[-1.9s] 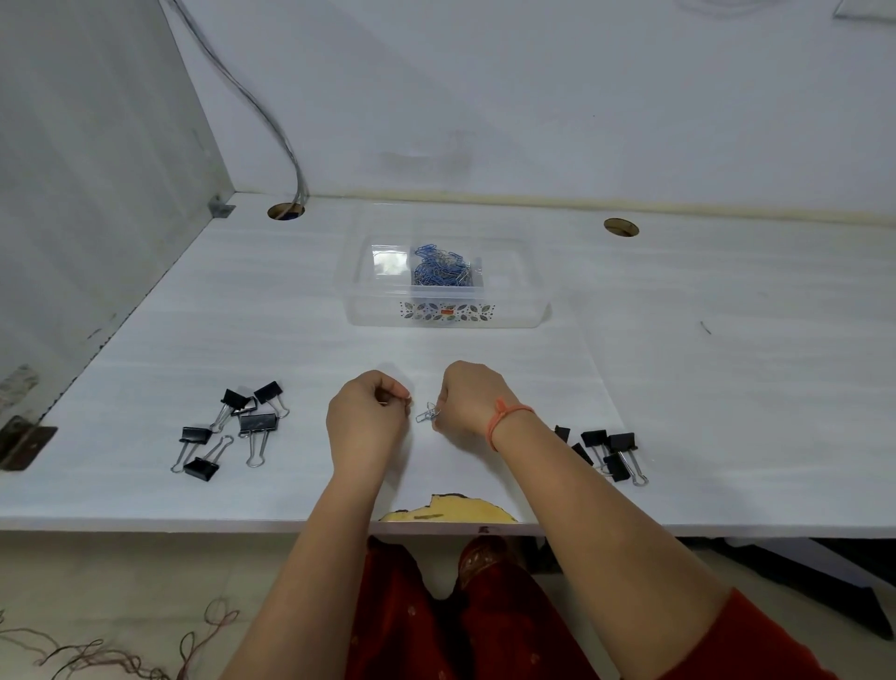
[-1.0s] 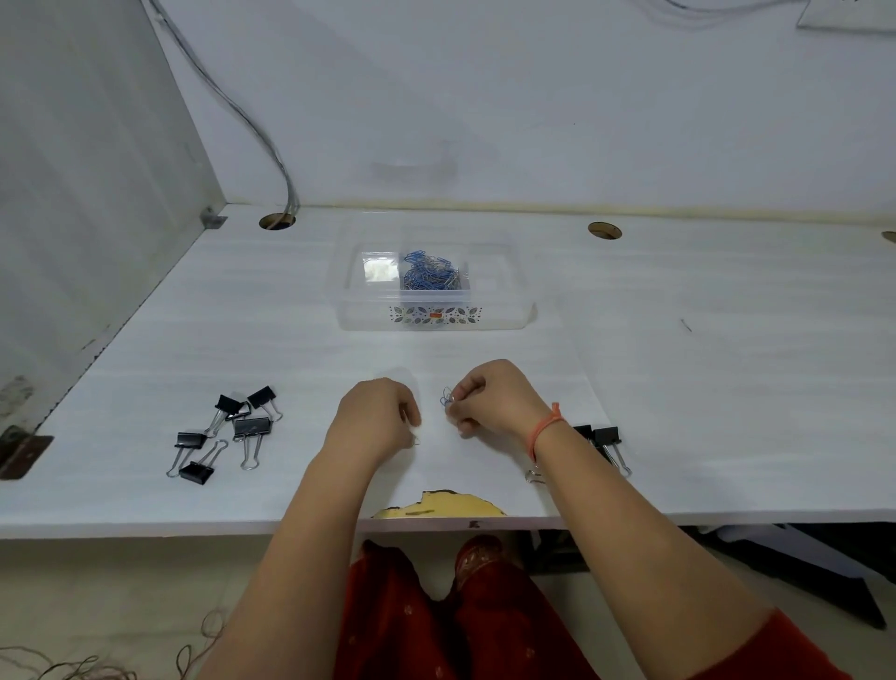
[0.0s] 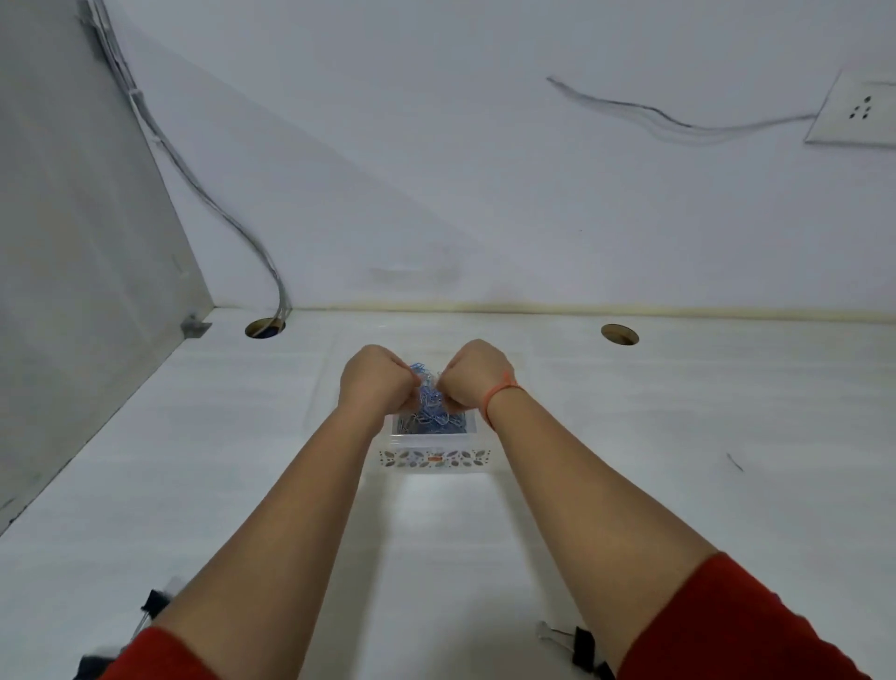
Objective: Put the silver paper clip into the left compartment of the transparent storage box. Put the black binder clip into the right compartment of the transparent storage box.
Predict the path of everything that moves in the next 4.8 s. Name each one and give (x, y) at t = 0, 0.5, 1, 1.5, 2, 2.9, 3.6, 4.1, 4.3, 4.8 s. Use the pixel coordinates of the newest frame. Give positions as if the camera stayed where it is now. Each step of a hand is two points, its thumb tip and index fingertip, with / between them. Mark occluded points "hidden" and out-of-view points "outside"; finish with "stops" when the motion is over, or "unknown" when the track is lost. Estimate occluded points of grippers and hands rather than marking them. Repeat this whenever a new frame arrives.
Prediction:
black binder clip: (581, 646) (581, 646) (581, 646) (536, 611) (512, 626) hidden hidden hidden hidden hidden
black binder clip: outside outside outside outside outside (560, 611) (555, 588) (553, 573) (554, 574) hidden
black binder clip: outside outside outside outside outside outside outside (614, 619) (604, 622) (522, 601)
black binder clip: outside outside outside outside outside outside (631, 612) (630, 613) (634, 621) (627, 633)
black binder clips: hidden hidden outside (611, 643) (663, 656) (692, 628) (613, 568) hidden hidden hidden
left hand: (403, 388)/(418, 390) (436, 406)/(446, 413) (568, 659)/(591, 601) (546, 633)/(554, 602) (496, 620)/(507, 594) (569, 616)/(551, 590) (552, 557)/(550, 578) (583, 601)/(599, 558) (584, 602)/(596, 576) (522, 596)/(516, 579)
right hand: (449, 391)/(451, 395) (482, 424)/(481, 415) outside/(655, 666) (606, 663)/(586, 612) (652, 658)/(608, 641) (678, 587)/(692, 602) (612, 584)/(645, 605) (627, 589)/(619, 572) (616, 596)/(627, 586) (611, 599)/(637, 621)

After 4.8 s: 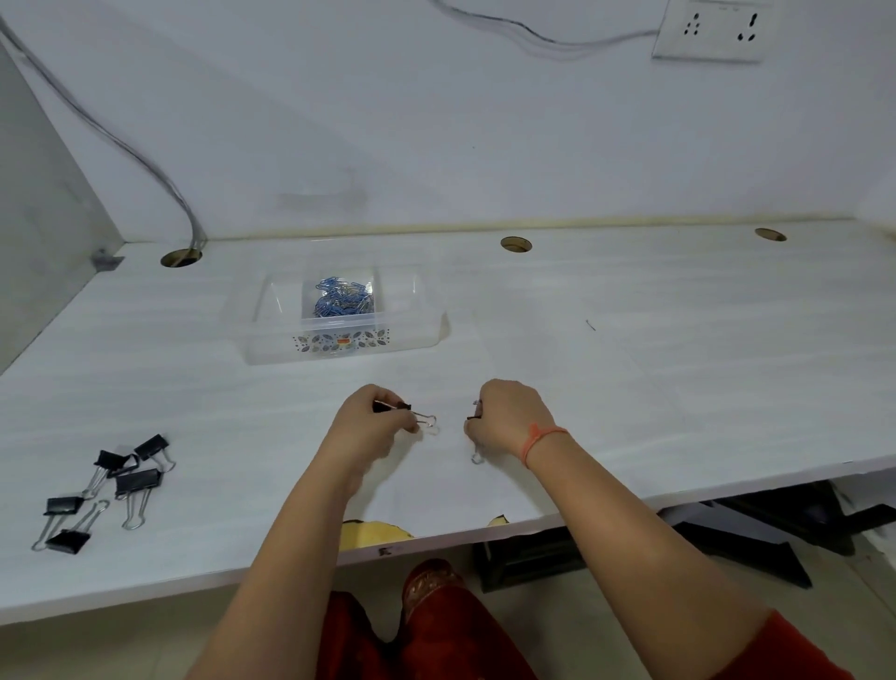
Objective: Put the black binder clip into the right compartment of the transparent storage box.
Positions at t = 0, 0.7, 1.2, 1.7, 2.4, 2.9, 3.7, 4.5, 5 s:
black binder clip: (399, 409) (367, 264) (386, 289) hidden hidden hidden hidden hidden hidden
black binder clip: (473, 419) (414, 233) hidden hidden hidden hidden hidden hidden hidden
black binder clips: (66, 526) (66, 526) (66, 526) (66, 526) (78, 523) (47, 493) (92, 483) (139, 446) (211, 428)
black binder clips: (137, 482) (137, 482) (137, 482) (137, 482) (152, 472) (185, 427) (197, 406) (217, 413) (322, 370)
black binder clip: (111, 461) (111, 461) (111, 461) (111, 461) (111, 461) (111, 461) (111, 461) (133, 446) (200, 422)
black binder clip: (151, 447) (151, 447) (151, 447) (151, 447) (151, 447) (151, 447) (151, 447) (250, 402) (314, 372)
left hand: (408, 418)/(405, 409) (370, 244)/(375, 262) (378, 247)/(387, 252) (288, 334)/(299, 333) (87, 532)/(86, 510) outside/(33, 494) (101, 472)/(89, 469) (151, 448)/(138, 433) (208, 410)/(215, 398)
right hand: (478, 416)/(489, 420) (423, 260)/(415, 255) (423, 252)/(415, 262) (343, 332)/(325, 323) (144, 502)/(142, 470) (146, 409)/(159, 414) (173, 392)/(158, 392) (204, 412)/(216, 426) (310, 339)/(298, 350)

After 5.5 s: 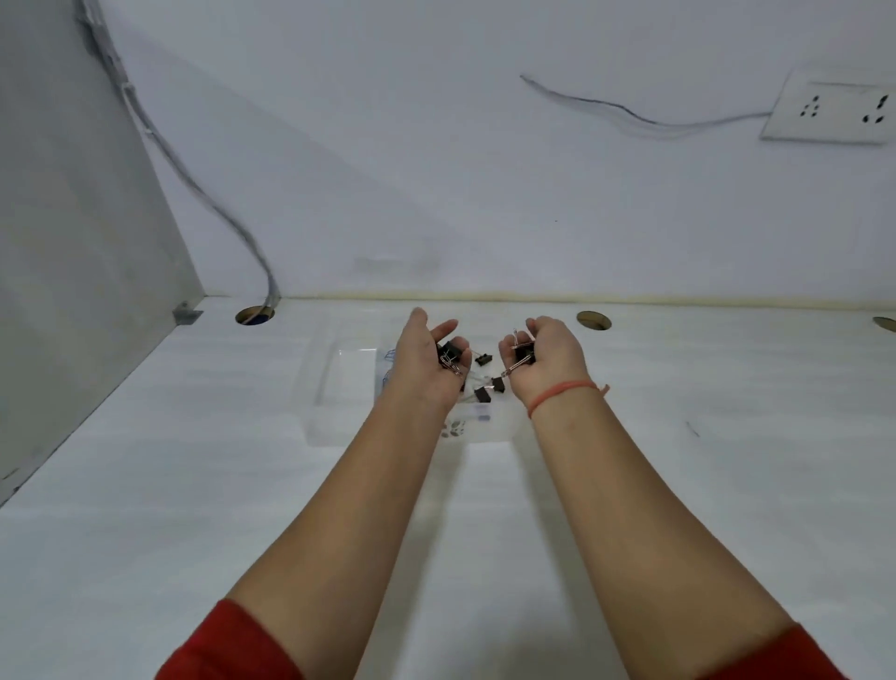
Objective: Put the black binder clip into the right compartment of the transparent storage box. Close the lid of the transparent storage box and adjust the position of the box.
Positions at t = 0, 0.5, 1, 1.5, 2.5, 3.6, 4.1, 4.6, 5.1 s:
black binder clips: (449, 356) (479, 385) (479, 385) (479, 385) hidden hidden hidden hidden hidden
black binder clips: (524, 353) (490, 383) (490, 383) (490, 383) hidden hidden hidden hidden hidden
transparent box lid: (707, 480) (707, 480) (707, 480) (681, 471) (528, 437) (421, 370) (421, 374) (419, 371) (420, 384)
left hand: (425, 310)/(463, 326) (471, 316)/(488, 321) (566, 469)/(580, 479) (592, 534)/(607, 542) (375, 493)/(392, 477) (287, 366)/(296, 359) (288, 373)/(290, 378) (294, 360)/(291, 384) (319, 315)/(311, 335)
right hand: (528, 327)/(522, 323) (515, 328)/(499, 333) (598, 536)/(605, 516) (666, 609)/(674, 607) (803, 376)/(762, 389) (504, 347)/(514, 359) (526, 344)/(518, 357) (524, 358)/(522, 372) (513, 321)/(514, 338)

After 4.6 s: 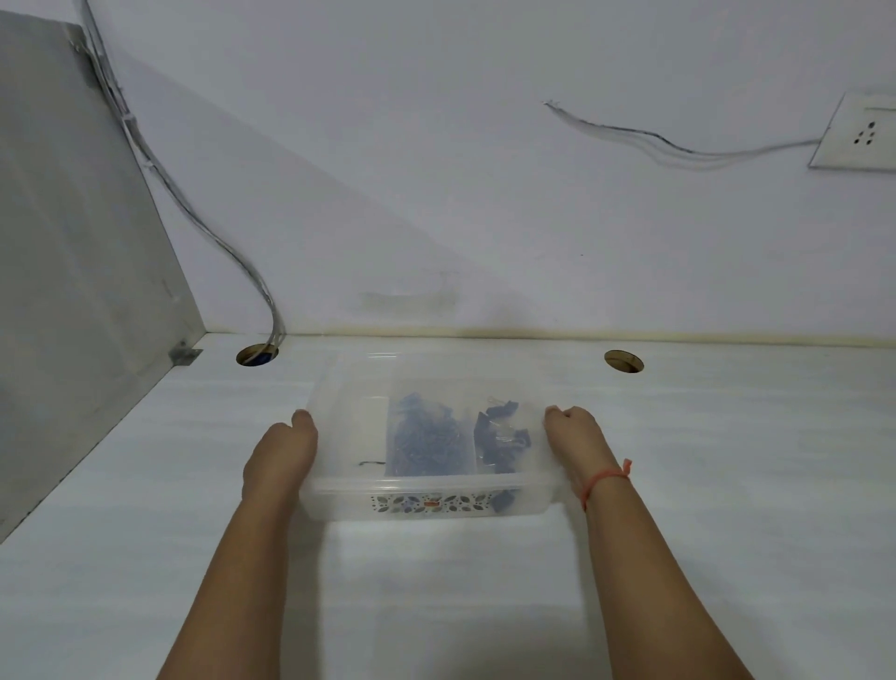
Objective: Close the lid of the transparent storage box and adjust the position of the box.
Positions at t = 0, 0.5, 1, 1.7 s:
transparent box lid: (431, 416) (430, 422) (429, 424) (433, 393)
transparent storage box: (431, 451) (430, 453) (429, 451) (433, 423)
left hand: (294, 415)/(290, 440) (323, 362)/(315, 381) (319, 367)/(325, 400) (324, 425)/(336, 446)
right hand: (553, 413)/(552, 431) (539, 368)/(539, 385) (543, 373)/(536, 406) (536, 424)/(519, 425)

